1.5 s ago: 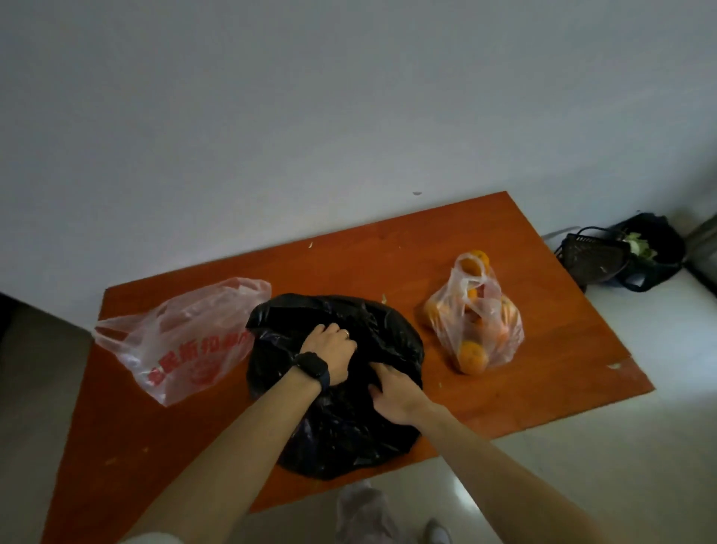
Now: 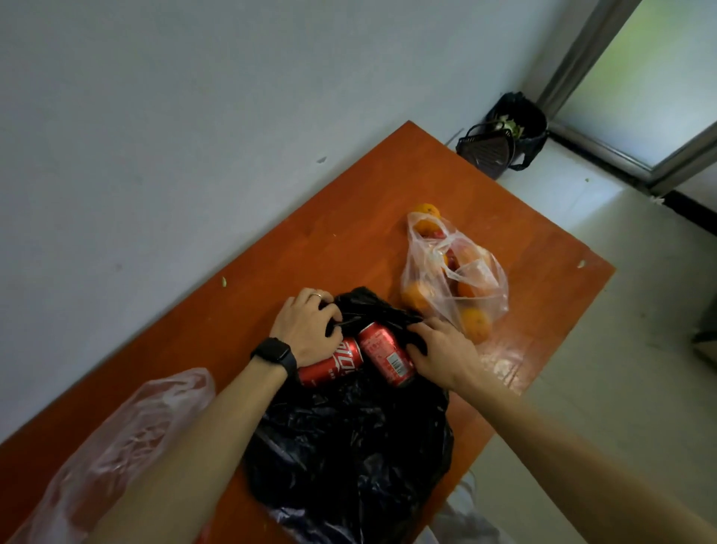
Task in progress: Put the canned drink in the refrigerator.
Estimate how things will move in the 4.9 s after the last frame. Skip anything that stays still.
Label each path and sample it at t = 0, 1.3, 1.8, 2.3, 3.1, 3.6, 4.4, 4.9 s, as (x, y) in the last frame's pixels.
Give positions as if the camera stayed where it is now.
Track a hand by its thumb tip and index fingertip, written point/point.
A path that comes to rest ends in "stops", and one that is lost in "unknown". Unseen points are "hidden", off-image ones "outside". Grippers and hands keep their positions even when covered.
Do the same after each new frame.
red cola can: (332, 363) (651, 406) hidden hidden hidden hidden hidden hidden
red cola can: (387, 353) outside hidden hidden hidden hidden hidden hidden
black plastic bag: (350, 421) (312, 337) stops
left hand: (339, 325)/(338, 315) (676, 433)/(642, 337) unknown
right hand: (408, 345)/(408, 327) (694, 498)/outside unknown

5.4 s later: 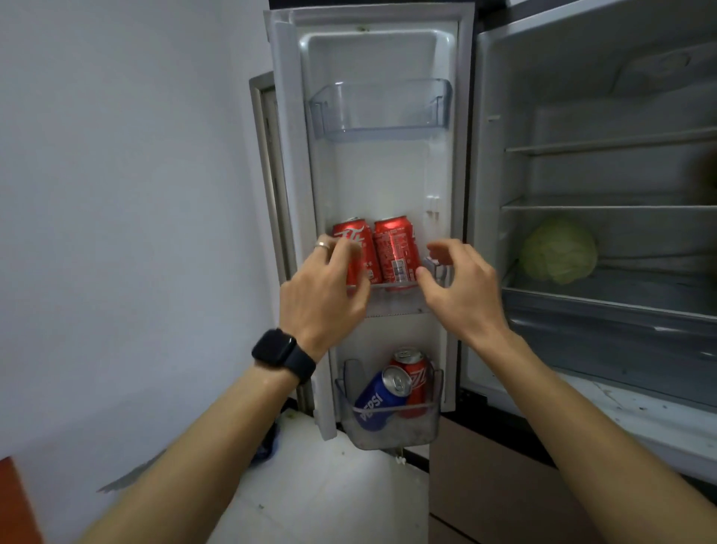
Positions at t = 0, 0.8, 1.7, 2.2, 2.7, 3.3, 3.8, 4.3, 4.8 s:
blue Pepsi can: (382, 397) (372, 389) stops
left hand: (370, 271)/(357, 258) (386, 365)/(377, 363) (370, 378)/(369, 350) outside/(129, 542) outside outside outside outside outside
right hand: (418, 268)/(428, 245) (418, 384)/(432, 358) (414, 383)/(423, 357) outside outside outside outside outside outside

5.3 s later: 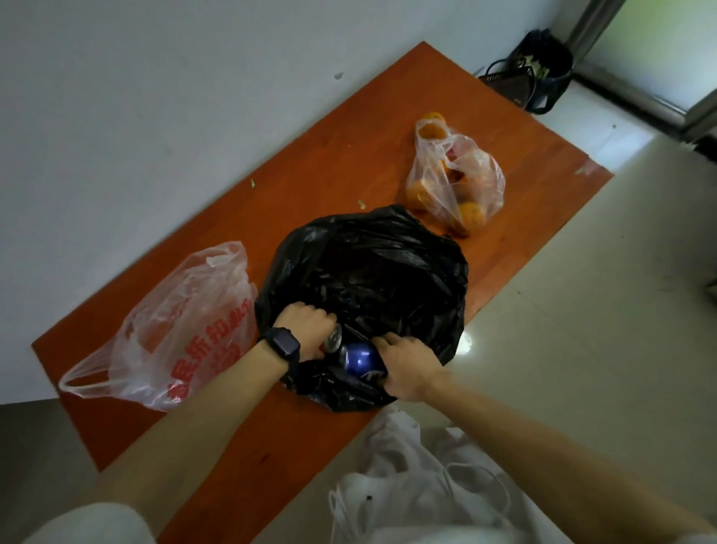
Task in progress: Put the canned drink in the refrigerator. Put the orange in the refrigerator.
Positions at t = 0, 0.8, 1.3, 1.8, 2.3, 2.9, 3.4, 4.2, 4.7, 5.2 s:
red cola can: (329, 338) (644, 225) outside hidden hidden hidden hidden hidden hidden hidden
blue Pepsi can: (364, 360) (714, 256) hidden hidden hidden hidden hidden hidden hidden hidden
black plastic bag: (364, 305) (348, 281) stops
left hand: (324, 348)/(325, 322) (681, 230)/(680, 165) unknown
right hand: (380, 377)/(374, 340) (693, 290)/outside unknown

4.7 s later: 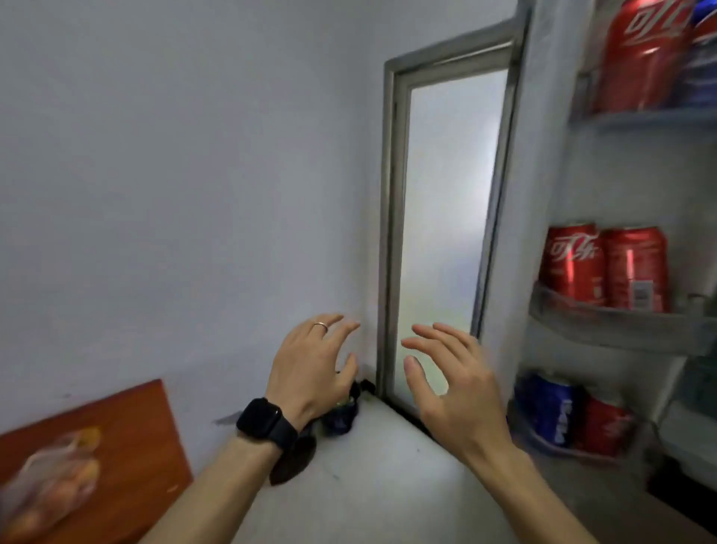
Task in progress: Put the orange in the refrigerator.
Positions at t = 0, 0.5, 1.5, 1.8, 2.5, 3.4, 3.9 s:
orange: hidden hidden (53, 483) (53, 483) (53, 483) (49, 444) (167, 417)
orange: (79, 444) (79, 444) (79, 444) (79, 444) (79, 444) (90, 411) (167, 450)
clear plastic fruit bag: (59, 477) (59, 477) (44, 483) (45, 496) (38, 483) (15, 460) (15, 460)
left hand: (354, 357)/(356, 325) outside/(68, 523) (4, 462)/(19, 451) (30, 454)/(44, 449) (10, 452)/(12, 443) (37, 444)/(53, 426) (146, 433)/(166, 395)
right hand: (408, 360)/(402, 343) outside/(108, 529) (47, 455)/(69, 446) (44, 466)/(55, 441) (102, 433)/(102, 436) (69, 418)/(98, 397) (137, 461)/(175, 430)

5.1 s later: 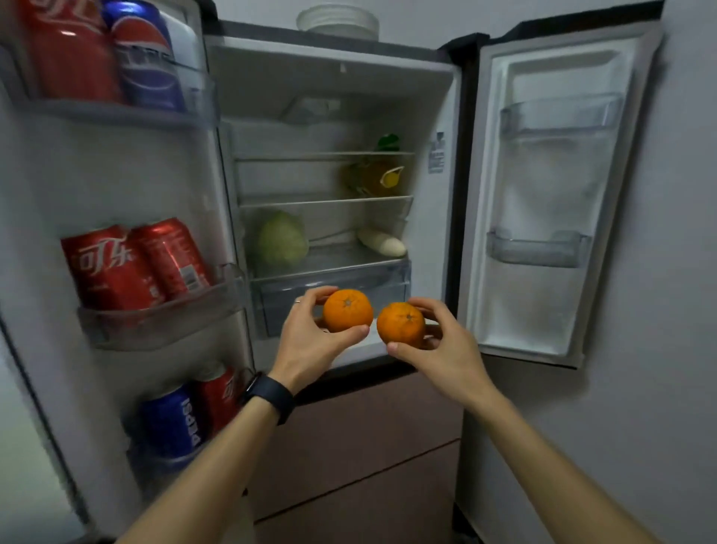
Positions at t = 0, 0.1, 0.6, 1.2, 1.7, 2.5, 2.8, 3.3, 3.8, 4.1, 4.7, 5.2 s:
orange: (347, 312) (351, 292) (345, 247) (331, 253) (328, 256) (328, 256) (328, 256) (328, 256) (328, 256) (328, 256) (328, 255) (312, 277)
orange: (400, 324) (403, 300) (388, 245) (356, 248) (355, 252) (355, 252) (355, 252) (355, 252) (355, 252) (355, 252) (354, 251) (336, 269)
clear fridge drawer: (330, 296) (330, 296) (330, 296) (330, 296) (330, 296) (343, 302) (352, 311) (366, 331) stops
left hand: (368, 330)/(340, 290) (369, 308)/(343, 273) (359, 254)/(334, 237) (342, 252)/(321, 250) (332, 261)/(320, 256) (313, 277)/(311, 283) (320, 285)/(317, 292) (330, 305)/(332, 313) (354, 297)/(350, 294) (349, 256)/(338, 250) (340, 256)/(321, 247) (323, 278)/(314, 269)
right hand: (389, 347)/(407, 299) (391, 319)/(409, 279) (380, 255)/(390, 234) (351, 248)/(360, 238) (373, 258)/(379, 249) (374, 268)/(369, 272) (385, 275)/(381, 280) (401, 291)/(393, 301) (401, 307)/(398, 310) (374, 248)/(374, 249) (346, 255)/(355, 242) (332, 269)/(337, 263)

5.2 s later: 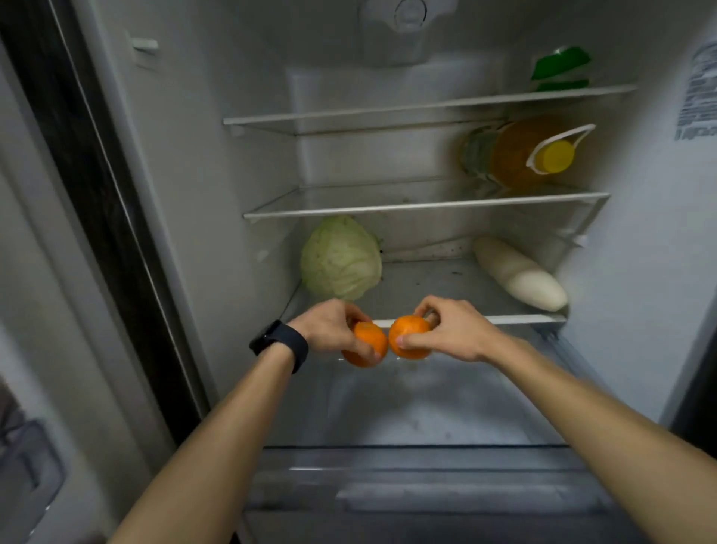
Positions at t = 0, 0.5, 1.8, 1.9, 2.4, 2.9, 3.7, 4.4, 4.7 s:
orange: (365, 343) (349, 380) outside outside hidden hidden hidden hidden hidden
orange: (410, 337) (386, 375) outside outside hidden hidden hidden hidden hidden
left hand: (378, 356)/(372, 327) (353, 396)/(348, 362) outside unknown
right hand: (397, 343)/(415, 322) (378, 385)/(394, 352) outside unknown

